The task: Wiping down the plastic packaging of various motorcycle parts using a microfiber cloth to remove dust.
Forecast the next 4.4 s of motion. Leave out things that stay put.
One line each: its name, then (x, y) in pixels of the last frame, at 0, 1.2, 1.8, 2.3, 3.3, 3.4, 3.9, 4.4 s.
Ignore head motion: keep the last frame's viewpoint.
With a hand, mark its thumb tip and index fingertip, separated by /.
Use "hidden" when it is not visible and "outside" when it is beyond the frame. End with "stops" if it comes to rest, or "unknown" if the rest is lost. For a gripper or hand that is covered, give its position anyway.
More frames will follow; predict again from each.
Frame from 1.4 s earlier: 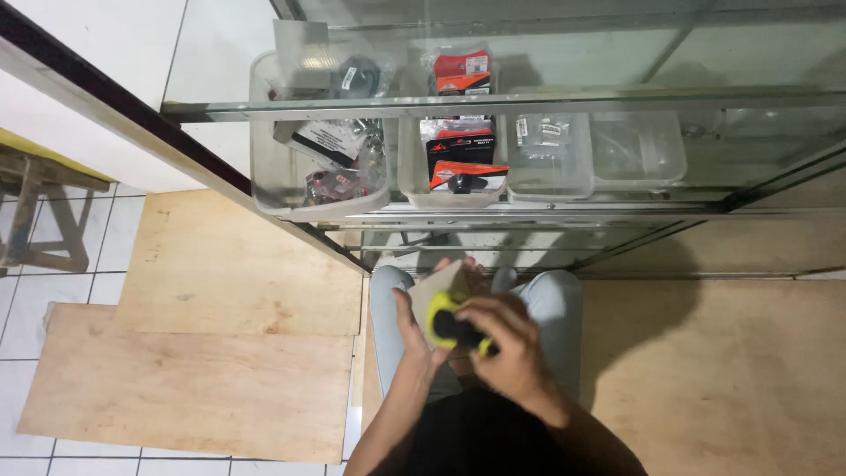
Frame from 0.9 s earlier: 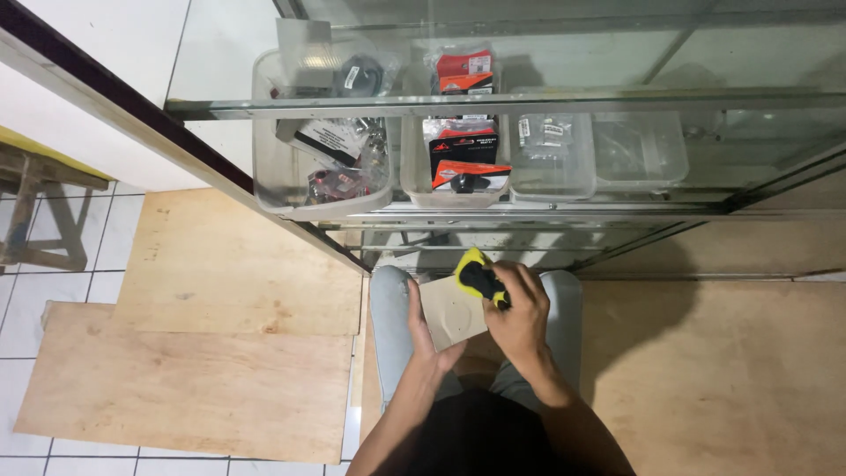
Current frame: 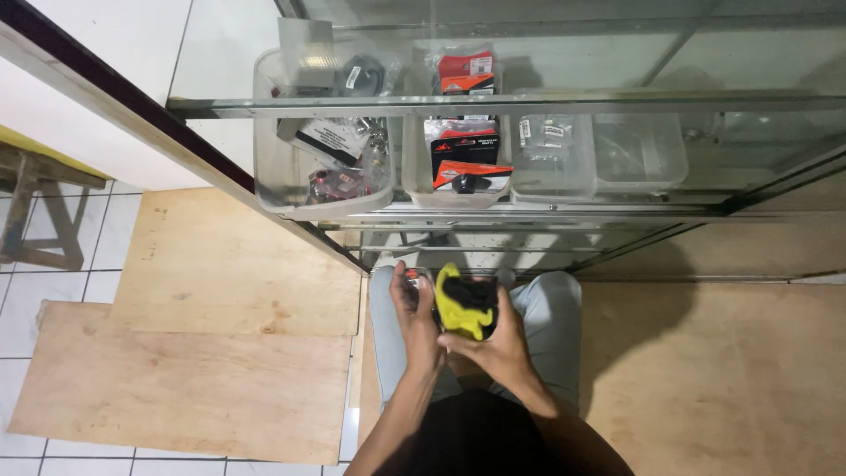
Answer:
yellow and black microfiber cloth: (464, 303) (463, 342) (476, 317) (498, 325) (458, 308) (493, 292) (469, 287) (484, 282)
orange and white carded pack with round black part: (416, 288) (417, 284) (428, 284) (430, 280) (443, 327) (444, 310) (435, 298) (437, 283)
left hand: (426, 281)/(402, 263) (428, 303)/(409, 276) (439, 298)/(433, 282) (442, 298)/(426, 281) (454, 339)/(460, 315) (452, 333)/(456, 306) (460, 317)/(461, 297) (461, 293)/(453, 279)
right hand: (437, 341)/(470, 281) (461, 354)/(461, 311) (480, 328)/(484, 308) (495, 341)/(508, 314) (496, 327)/(462, 308) (516, 302)/(493, 286) (498, 308)/(476, 289) (475, 298)/(493, 270)

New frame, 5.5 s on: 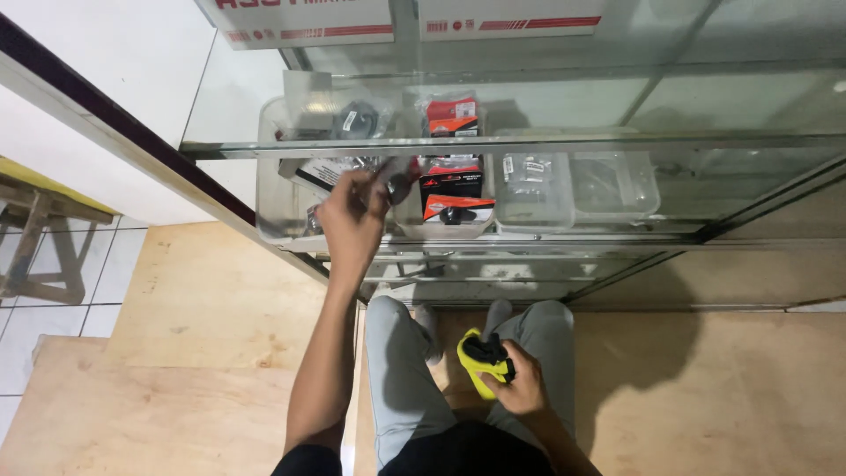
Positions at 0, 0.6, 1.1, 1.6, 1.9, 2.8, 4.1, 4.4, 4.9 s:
yellow and black microfiber cloth: (484, 361) (482, 361) (489, 356) (490, 351) (491, 352) (478, 357) (438, 370) (508, 264) (443, 345)
yellow brake pad pack: (324, 172) (324, 172) (324, 172) (324, 172) hidden hidden (420, 313) (428, 336) (426, 314)
left hand: (376, 197)/(372, 179) (421, 126)/(405, 86) (414, 116)/(405, 117) (410, 123)/(402, 122) (339, 175)/(347, 144) (335, 173)/(334, 184) (367, 326)/(410, 306) (378, 336)/(413, 314) (380, 334)/(434, 322)
right hand: (482, 377)/(491, 347) (479, 377)/(487, 345) (486, 371)/(494, 341) (485, 368)/(495, 341) (488, 365)/(498, 336) (474, 369)/(481, 343) (439, 402)/(425, 400) (525, 290)/(511, 273) (447, 363)/(443, 361)

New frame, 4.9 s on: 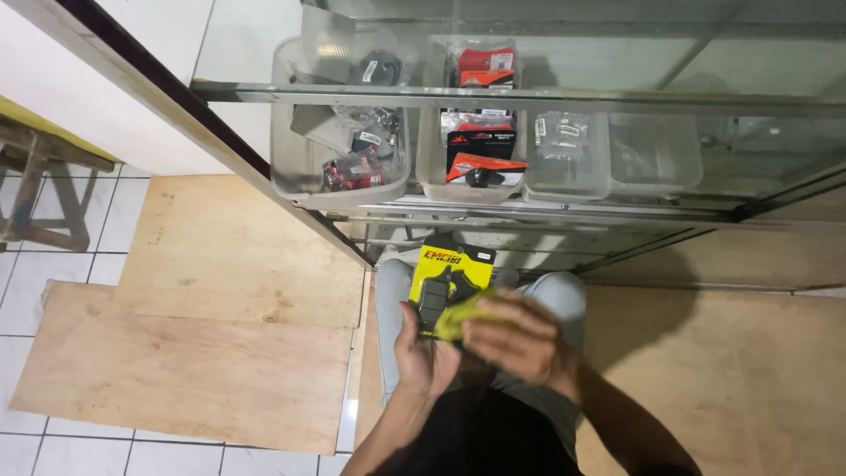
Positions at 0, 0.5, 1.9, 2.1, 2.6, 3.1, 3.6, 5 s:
yellow and black microfiber cloth: (467, 317) (453, 332) (522, 243) (511, 283) (496, 220) (465, 232) (444, 272) (546, 234)
yellow brake pad pack: (451, 286) (455, 283) (449, 296) (439, 292) (464, 311) (465, 306) (460, 268) (468, 305)
left hand: (401, 305)/(458, 294) (405, 305)/(454, 291) (398, 299)/(439, 272) (395, 299)/(433, 272) (410, 298)/(457, 277) (417, 296)/(457, 278) (415, 268)/(453, 253) (422, 293)/(469, 279)
right hand: (469, 336)/(466, 333) (457, 359)/(451, 357) (532, 256)/(523, 237) (519, 287)/(515, 285) (513, 239)/(494, 233) (483, 244)/(469, 243) (447, 291)/(441, 287) (549, 237)/(548, 235)

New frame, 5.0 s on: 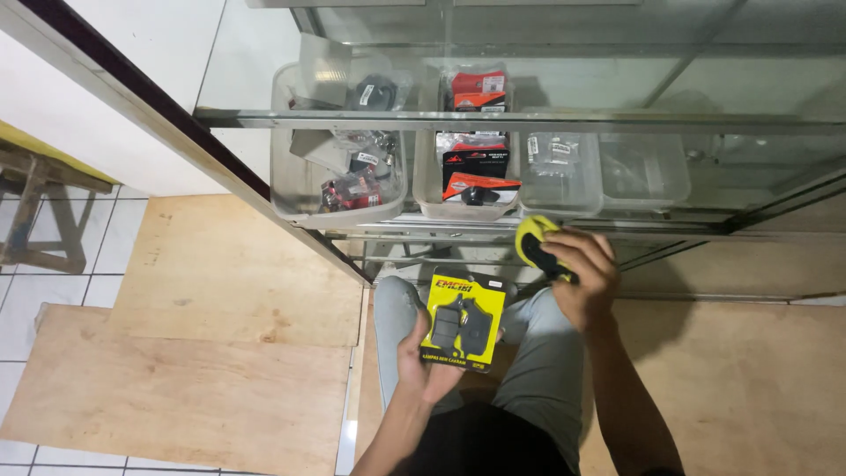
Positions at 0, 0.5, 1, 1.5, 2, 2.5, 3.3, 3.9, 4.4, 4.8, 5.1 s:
yellow and black microfiber cloth: (539, 247) (477, 314) (458, 341) (459, 340) (487, 293) (513, 243) (458, 291) (498, 261) (492, 354) (459, 323) (507, 324)
yellow brake pad pack: (464, 319) (457, 311) (470, 304) (463, 290) (455, 287) (468, 310) (460, 315) (456, 309) (440, 283) stops
left hand: (419, 307)/(465, 293) (415, 304)/(458, 291) (427, 306)/(463, 302) (423, 294)/(456, 289) (406, 284)/(448, 270) (422, 298)/(463, 285) (421, 307)/(460, 296) (414, 306)/(459, 292) (398, 283)/(438, 265) (400, 285)/(448, 274) (391, 289)/(435, 269)
right hand: (543, 250)/(542, 248) (491, 328)/(490, 323) (468, 362)/(463, 359) (470, 361)/(465, 358) (513, 324)/(500, 312) (527, 258)/(509, 254) (470, 303)/(462, 296) (502, 283)/(501, 249) (502, 373)/(491, 337) (484, 342)/(461, 321) (512, 353)/(505, 318)

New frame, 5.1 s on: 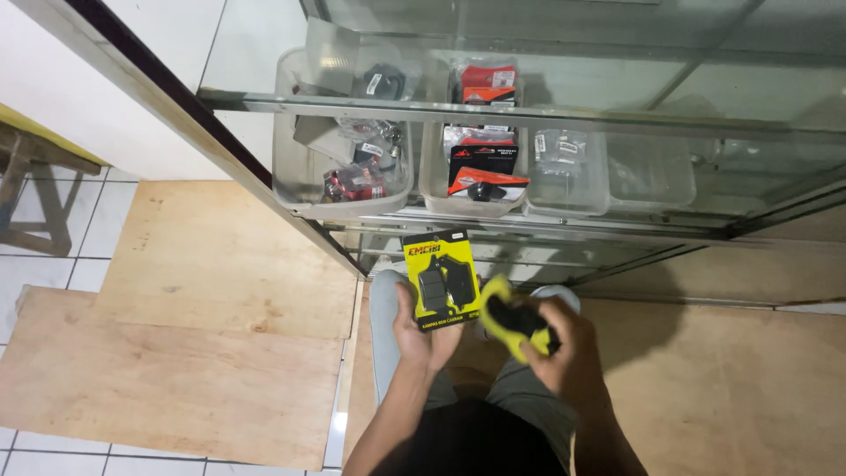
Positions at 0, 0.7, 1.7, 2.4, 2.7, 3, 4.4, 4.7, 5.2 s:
yellow and black microfiber cloth: (514, 321) (434, 378) (487, 254) (447, 314) (508, 254) (497, 300) (494, 296) (478, 318) (493, 297)
yellow brake pad pack: (442, 278) (464, 295) (472, 320) (470, 306) (462, 312) (467, 328) (473, 295) (465, 280) (467, 289)
left hand: (398, 282)/(444, 264) (417, 291)/(467, 283) (432, 320)/(473, 306) (436, 312)/(460, 312) (418, 311)/(459, 296) (425, 315)/(453, 283) (436, 287)/(465, 277) (427, 276)/(455, 266) (428, 280)/(457, 270)
right hand: (518, 350)/(513, 316) (449, 403)/(436, 402) (502, 272)/(487, 263) (466, 326)/(455, 327) (528, 262)/(514, 258) (503, 331)/(499, 325) (506, 322)/(501, 307) (502, 330)/(489, 328) (511, 323)/(503, 313)

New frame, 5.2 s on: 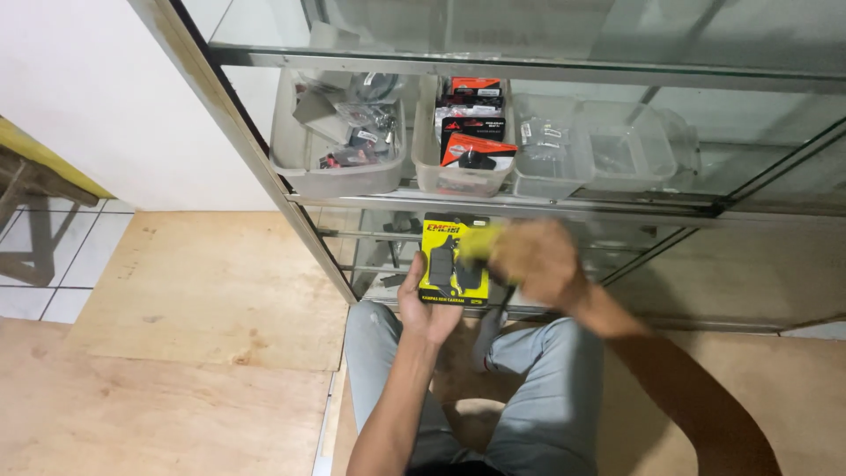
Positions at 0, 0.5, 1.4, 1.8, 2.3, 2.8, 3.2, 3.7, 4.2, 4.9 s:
yellow and black microfiber cloth: (480, 246) (496, 243) (466, 302) (489, 256) (500, 223) (464, 286) (440, 318) (490, 225) (455, 371) (481, 248)
yellow brake pad pack: (455, 260) (450, 267) (451, 271) (452, 278) (462, 289) (459, 293) (459, 286) (461, 306) (438, 294) (443, 295)
left hand: (416, 252)/(444, 242) (411, 262)/(439, 248) (410, 268)/(439, 256) (415, 272)/(443, 261) (421, 278)/(458, 267) (415, 289)/(454, 284) (415, 289)/(454, 289) (417, 293)/(455, 282) (393, 298)/(425, 286) (406, 297)/(438, 280)
right hand: (499, 270)/(490, 264) (510, 265)/(498, 256) (471, 318)/(468, 314) (503, 272)/(495, 269) (518, 250)/(503, 235) (466, 305)/(464, 300) (461, 326)/(445, 318) (502, 244)/(489, 224) (477, 369)/(454, 353) (496, 274)/(481, 259)

